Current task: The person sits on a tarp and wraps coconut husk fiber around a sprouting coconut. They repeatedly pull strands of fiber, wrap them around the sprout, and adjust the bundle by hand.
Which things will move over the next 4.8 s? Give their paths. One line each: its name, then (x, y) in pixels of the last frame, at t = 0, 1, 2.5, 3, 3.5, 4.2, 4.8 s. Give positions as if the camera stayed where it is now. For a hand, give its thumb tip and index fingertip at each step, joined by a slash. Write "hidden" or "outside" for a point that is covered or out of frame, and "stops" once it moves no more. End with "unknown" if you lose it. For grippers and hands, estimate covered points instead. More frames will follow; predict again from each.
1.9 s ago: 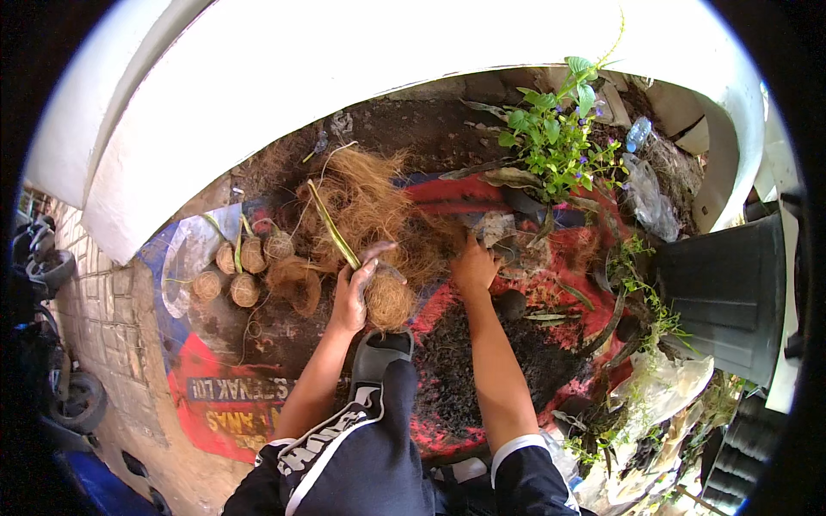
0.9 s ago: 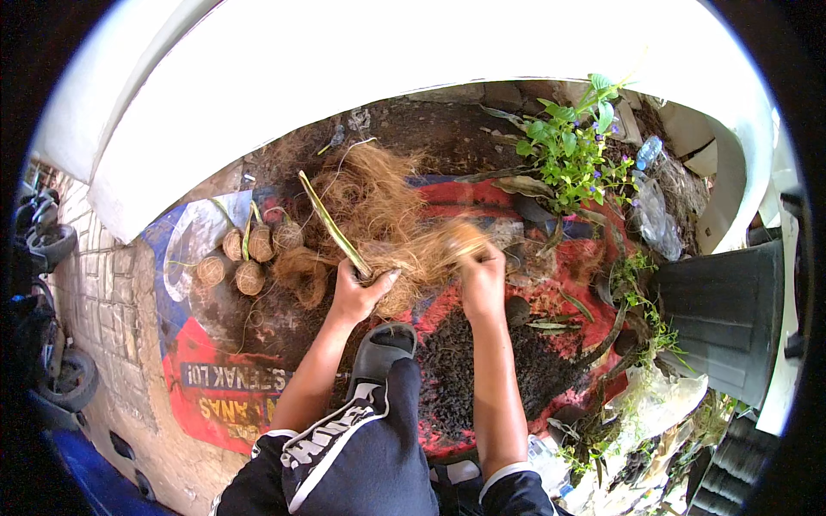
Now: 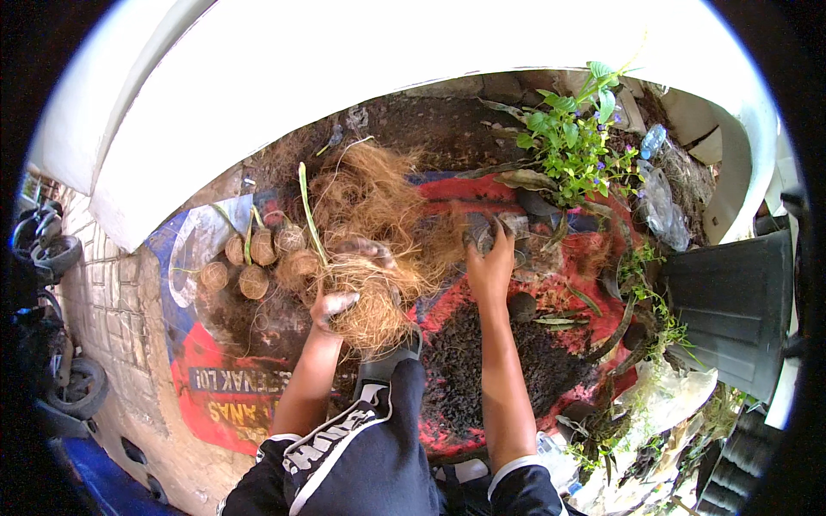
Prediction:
fiber-wrapped ball with long green sprout: (370, 313) (369, 313) (445, 274) (436, 277) (451, 280) (409, 276) (409, 278)
tuft of brown coconut fiber: (376, 297) (378, 306) (438, 268) (431, 270) (451, 277) hidden hidden
left hand: (348, 304)/(369, 237) (356, 320)/(356, 250) (409, 274)/(400, 263) (402, 266)/(400, 255) (405, 267)/(396, 226) (394, 262)/(391, 247) (397, 266)/(398, 251)
right hand: (472, 239)/(485, 223) (386, 345)/(393, 272) (472, 263)/(448, 241) (465, 266)/(438, 245) (458, 263)/(439, 246) (425, 275)/(437, 247) (416, 265)/(440, 244)

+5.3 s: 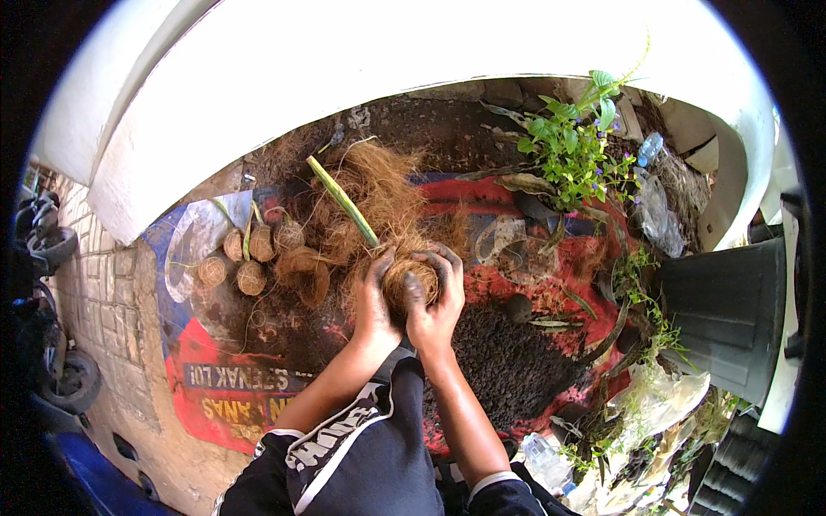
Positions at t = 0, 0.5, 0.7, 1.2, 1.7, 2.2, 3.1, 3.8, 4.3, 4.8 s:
fiber-wrapped ball with long green sprout: (408, 277) (413, 273) (410, 272) (393, 273) (405, 277) (400, 281) (402, 288) (406, 297) (410, 291) (395, 285)
left hand: (381, 255)/(395, 242) (384, 256)/(392, 247) (380, 252)/(388, 240) (376, 248)/(372, 239) (378, 255)/(394, 240) (374, 252)/(392, 246) (374, 267)/(409, 254) (385, 262)/(412, 253) (383, 255)/(417, 247) (373, 258)/(390, 253)
right hand: (409, 276)/(422, 255) (402, 274)/(417, 250) (413, 272)/(432, 245) (418, 279)/(430, 260) (405, 281)/(420, 248) (392, 291)/(399, 264) (395, 296)/(400, 271) (391, 312)/(404, 280) (397, 298)/(412, 271) (417, 266)/(415, 247)

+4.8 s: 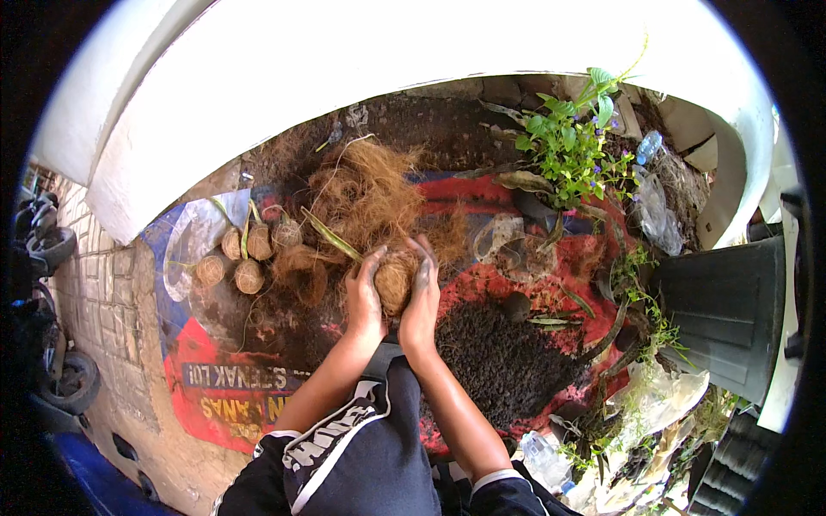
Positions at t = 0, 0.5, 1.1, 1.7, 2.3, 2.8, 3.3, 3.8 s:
left hand: (371, 256)/(388, 251) (381, 244)/(399, 230) (367, 262)/(397, 247) (357, 257)/(392, 242) (381, 260)/(413, 248) (374, 261)/(397, 258) (389, 253)/(406, 251) (377, 261)/(404, 250)
right hand: (415, 264)/(412, 245) (423, 264)/(408, 253) (371, 304)/(381, 269) (389, 286)/(395, 243) (382, 305)/(385, 286) (385, 296)/(386, 271) (417, 266)/(417, 242) (380, 302)/(386, 283)

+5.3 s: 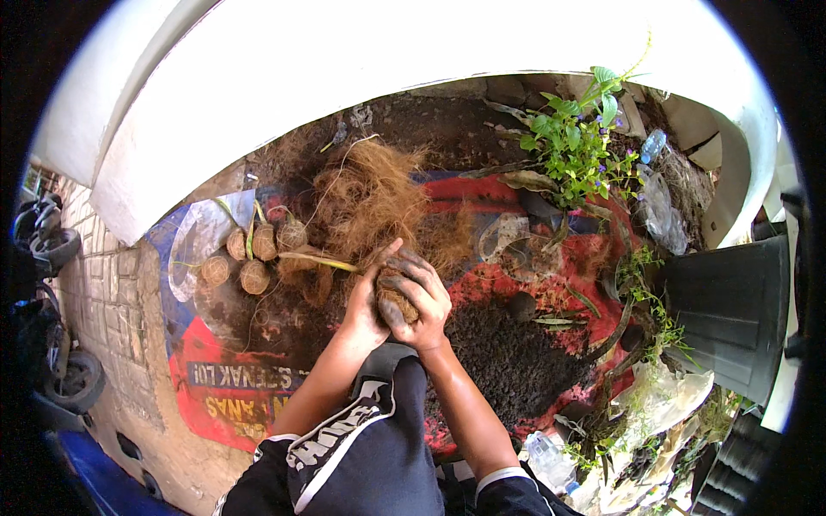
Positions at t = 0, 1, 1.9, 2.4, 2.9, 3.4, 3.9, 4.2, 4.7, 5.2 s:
left hand: (374, 257)/(400, 247) (379, 261)/(402, 252) (356, 246)/(397, 241) (370, 257)/(412, 260) (374, 260)/(392, 246) (362, 256)/(391, 252) (366, 253)/(404, 257) (375, 261)/(400, 258) (375, 259)/(393, 258) (386, 258)/(390, 222)
right hand: (386, 297)/(391, 274) (389, 285)/(394, 263) (409, 285)/(402, 244) (422, 264)/(404, 253) (404, 275)/(398, 256) (375, 312)/(380, 282) (431, 257)/(419, 243) (382, 301)/(383, 286) (422, 260)/(417, 238) (419, 251)/(405, 241)

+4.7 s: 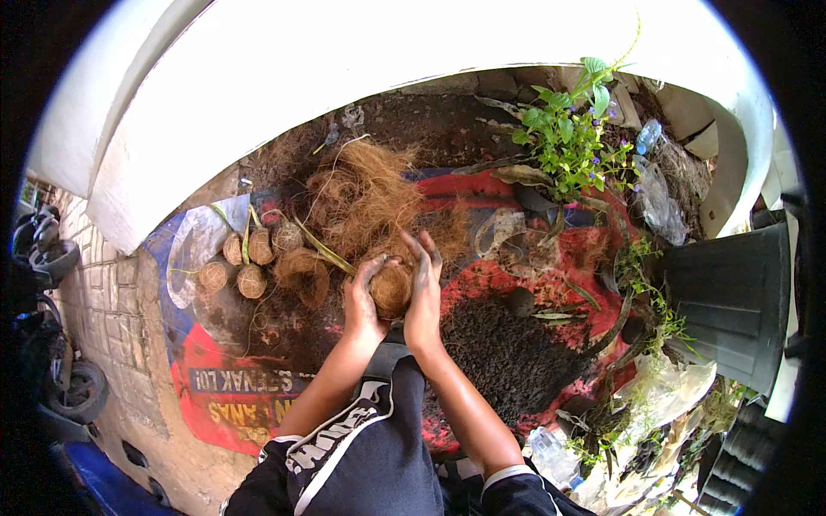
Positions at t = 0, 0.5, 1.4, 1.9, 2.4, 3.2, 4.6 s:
left hand: (370, 260)/(388, 258) (380, 258)/(383, 222) (340, 258)/(391, 251) (368, 260)/(387, 244) (381, 262)/(389, 253) (369, 270)/(397, 261) (367, 264)/(393, 251)
right hand: (416, 260)/(411, 237) (413, 251)/(400, 240) (410, 255)/(400, 238) (363, 300)/(369, 265) (414, 267)/(411, 240) (375, 309)/(377, 280) (374, 300)/(376, 268)

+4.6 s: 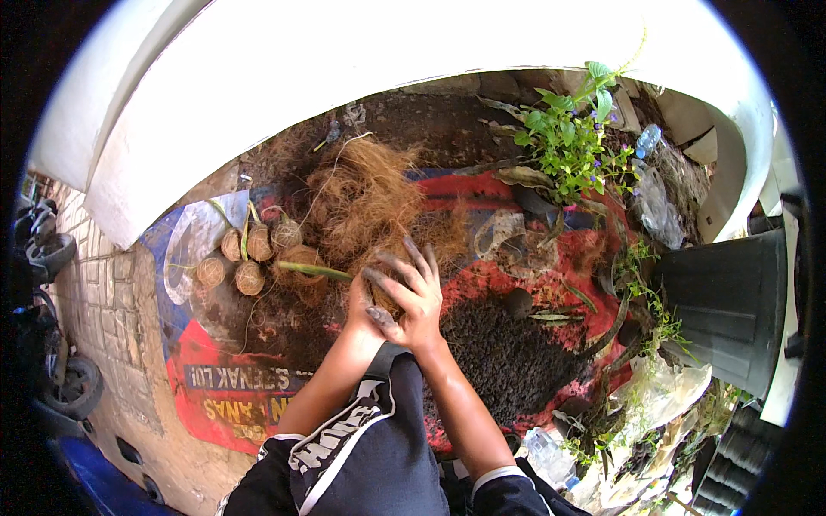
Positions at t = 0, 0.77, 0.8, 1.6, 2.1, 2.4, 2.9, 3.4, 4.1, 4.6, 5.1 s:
left hand: (367, 262)/(394, 250) (377, 265)/(401, 254) (376, 263)/(400, 252) (363, 250)/(391, 236) (366, 253)/(388, 242) (369, 250)/(394, 247) (340, 247)/(355, 221) (364, 259)/(383, 257) (380, 260)/(410, 251) (374, 251)/(398, 233) (365, 254)/(390, 234)
right hand: (375, 299)/(377, 266) (390, 290)/(392, 277) (396, 282)/(399, 272) (403, 261)/(393, 260) (378, 284)/(383, 264) (413, 252)/(402, 240) (423, 254)/(413, 251) (402, 277)/(408, 236) (399, 276)/(402, 267) (426, 251)/(406, 238) (425, 253)/(411, 252)

